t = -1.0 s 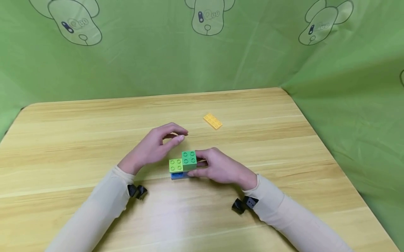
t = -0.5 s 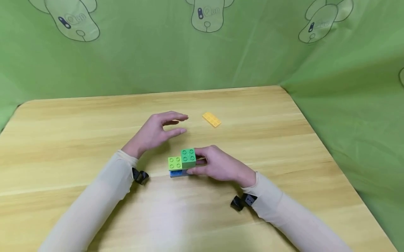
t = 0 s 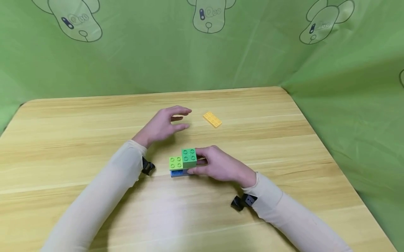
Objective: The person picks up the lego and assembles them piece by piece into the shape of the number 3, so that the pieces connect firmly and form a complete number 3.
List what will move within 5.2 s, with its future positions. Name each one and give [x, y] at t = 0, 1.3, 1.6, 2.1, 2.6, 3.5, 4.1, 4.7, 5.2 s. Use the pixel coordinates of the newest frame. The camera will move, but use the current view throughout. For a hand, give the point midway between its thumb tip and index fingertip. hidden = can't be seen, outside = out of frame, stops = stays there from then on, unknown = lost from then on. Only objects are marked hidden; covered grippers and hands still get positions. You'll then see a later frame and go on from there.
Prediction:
flat yellow lego plate: [213, 119] [213, 119] [212, 118] [212, 119] [204, 119] [188, 119] [177, 121] [170, 126] [168, 132]
left hand: [200, 119] [217, 115] [220, 116] [218, 119] [211, 119] [195, 121] [185, 122] [177, 127] [175, 134]

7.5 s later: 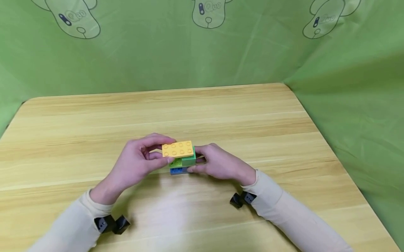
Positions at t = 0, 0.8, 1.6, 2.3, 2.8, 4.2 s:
flat yellow lego plate: [177, 149] [181, 152] [181, 152] [181, 152] [181, 152] [180, 118]
green and blue lego stack: [182, 164] [182, 164] [182, 164] [182, 164] [182, 164] [182, 145]
left hand: [184, 152] [188, 154] [187, 154] [188, 155] [187, 154] [184, 136]
right hand: [195, 162] [194, 163] [199, 151] [199, 153] [200, 152] [200, 119]

